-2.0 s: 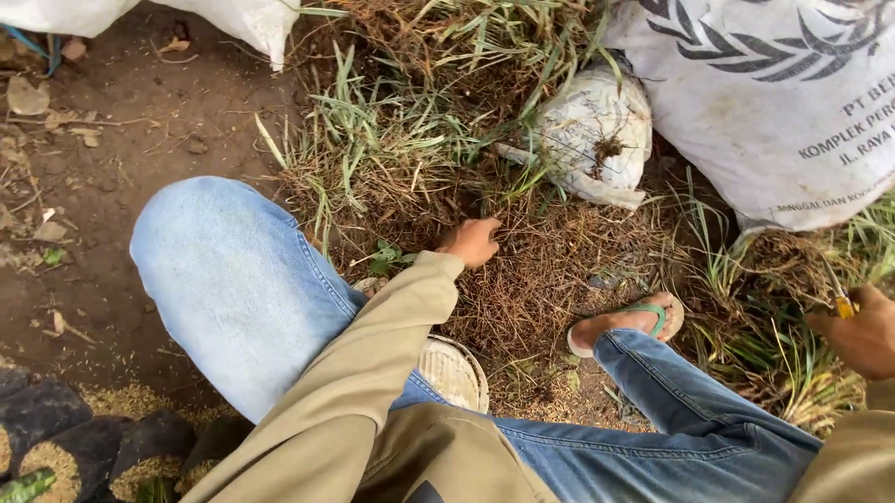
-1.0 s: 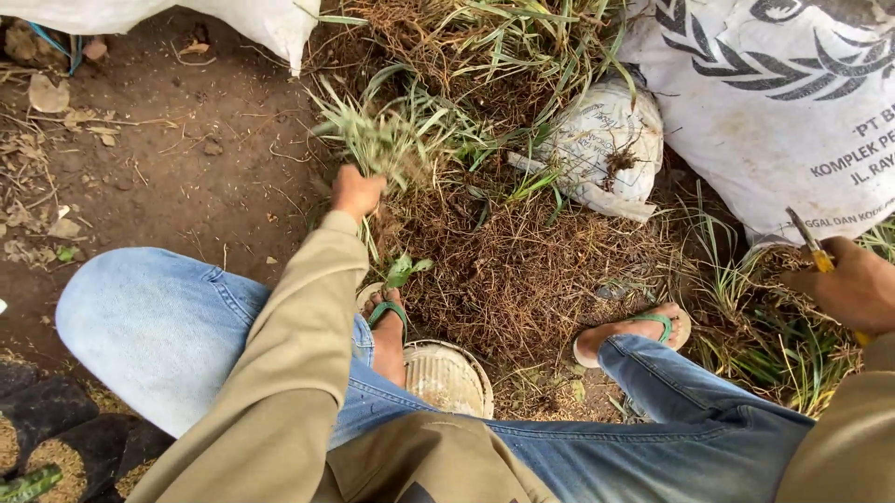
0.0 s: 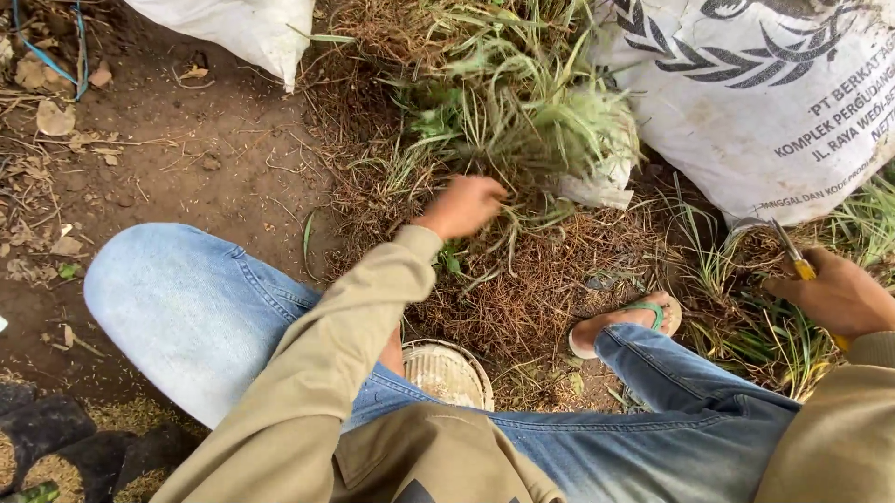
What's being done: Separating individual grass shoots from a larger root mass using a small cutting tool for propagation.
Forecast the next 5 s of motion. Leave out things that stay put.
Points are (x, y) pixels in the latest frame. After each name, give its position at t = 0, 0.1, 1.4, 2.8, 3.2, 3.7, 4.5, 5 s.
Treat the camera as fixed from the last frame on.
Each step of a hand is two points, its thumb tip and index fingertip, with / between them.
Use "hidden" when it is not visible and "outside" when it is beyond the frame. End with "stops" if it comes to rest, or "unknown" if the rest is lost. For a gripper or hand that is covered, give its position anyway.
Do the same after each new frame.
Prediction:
yellow-handled pruning shears: (803, 268) (802, 268) (763, 222) (626, 237) (597, 249) (584, 286) (536, 327) (536, 327)
variegated grass clump with roots: hidden hidden (478, 23) (635, 151) (575, 170) (502, 146) (516, 151) (511, 150)
left hand: (486, 202)/(501, 192) (450, 176)/(459, 176) (455, 104)/(462, 60) (545, 241)/(543, 213) (540, 241)/(543, 226) (496, 210)/(491, 188) (504, 226)/(510, 214) (493, 205)/(497, 191)
right hand: (769, 284)/(792, 274) (766, 283)/(790, 273) (736, 246)/(767, 217) (584, 226)/(615, 205) (536, 235)/(592, 199) (566, 268)/(578, 271) (512, 235)/(532, 210) (538, 253)/(536, 256)

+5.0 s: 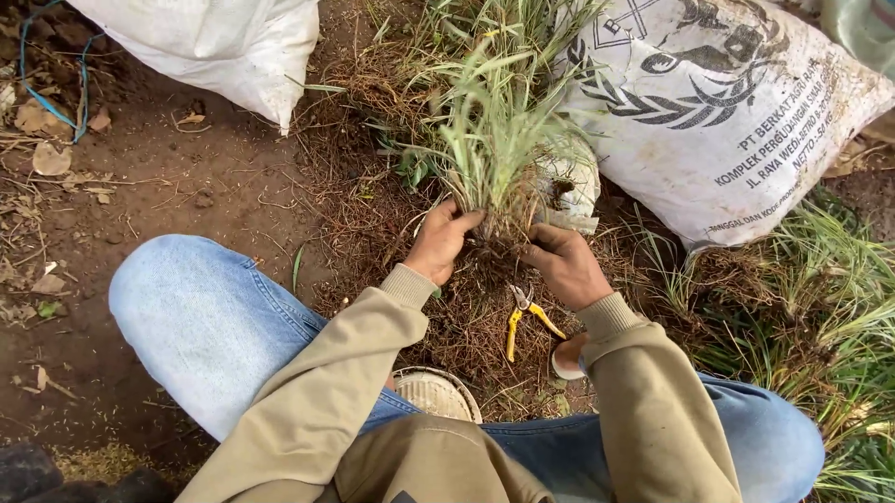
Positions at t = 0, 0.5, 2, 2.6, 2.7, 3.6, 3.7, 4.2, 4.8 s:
left hand: (482, 217)/(485, 206) (502, 232)/(500, 223) (495, 235)/(488, 229) (496, 227)/(489, 236) (492, 227)/(489, 232) (499, 239)/(494, 245) (497, 236)/(494, 243) (505, 233)/(480, 244) (491, 235)/(476, 228)
right hand: (524, 253)/(523, 256) (527, 260)/(528, 259) (498, 254)/(509, 243) (501, 249)/(529, 218) (505, 244)/(533, 212) (503, 242)/(518, 212) (511, 246)/(514, 231) (524, 240)/(532, 218) (527, 232)/(529, 212)

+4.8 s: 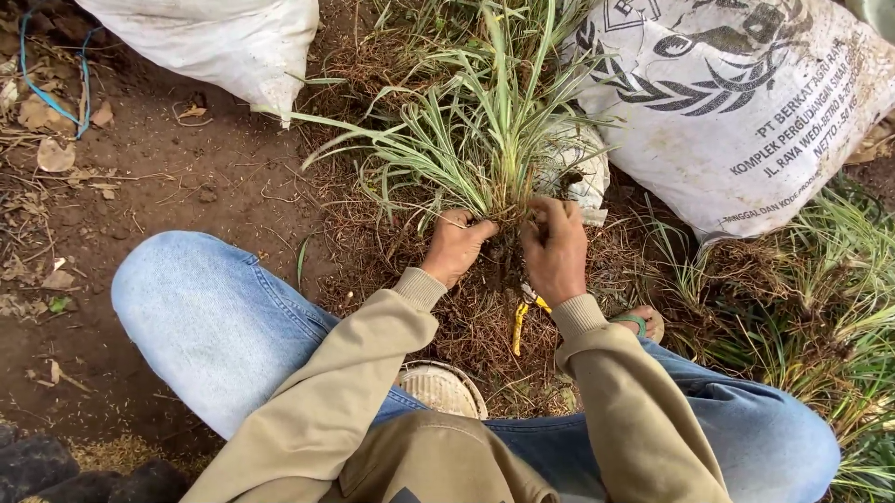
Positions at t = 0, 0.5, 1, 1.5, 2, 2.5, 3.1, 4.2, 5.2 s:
variegated grass clump with roots: (492, 165) (502, 170) (493, 164) (506, 166) (491, 167) (482, 173) (482, 173) (490, 174) (464, 170)
left hand: (493, 229)/(477, 222) (502, 230)/(482, 241) (485, 217)/(478, 235) (497, 228)/(492, 250) (501, 222)/(483, 240) (489, 222)/(460, 221) (489, 221)/(462, 222) (498, 229)/(492, 245) (505, 215)/(497, 218)
right hand: (529, 226)/(531, 206) (513, 244)/(512, 225) (513, 240)/(513, 229) (508, 235)/(513, 241) (513, 242)/(511, 254) (516, 238)/(511, 205) (504, 230)/(510, 211) (512, 231)/(522, 225) (516, 238)/(498, 227)

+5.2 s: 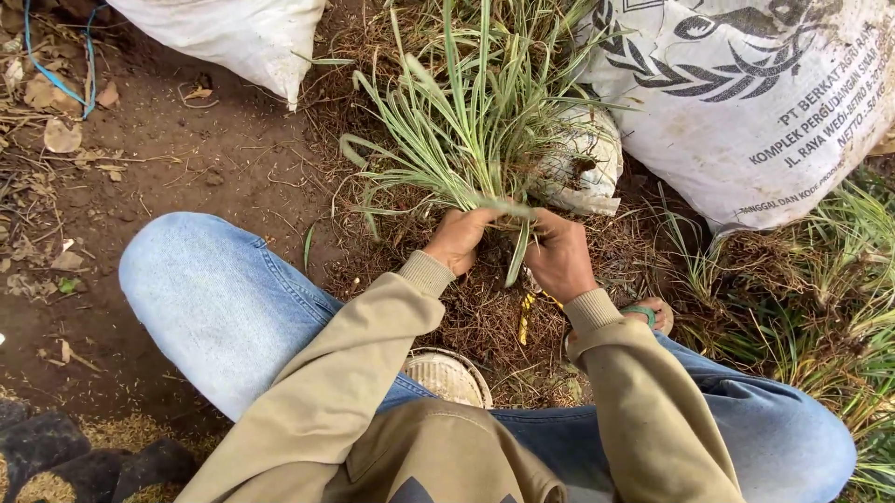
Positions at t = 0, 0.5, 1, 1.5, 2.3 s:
variegated grass clump with roots: (473, 161) (467, 172) (435, 153) (506, 159) (561, 170)
left hand: (514, 208)/(505, 210) (514, 200)/(506, 218) (461, 157)/(461, 177) (512, 204)/(507, 211) (459, 182)/(451, 172)
right hand: (524, 232)/(507, 220) (506, 240)/(487, 237) (570, 203)/(576, 197) (513, 229)/(513, 221) (570, 231)/(562, 226)

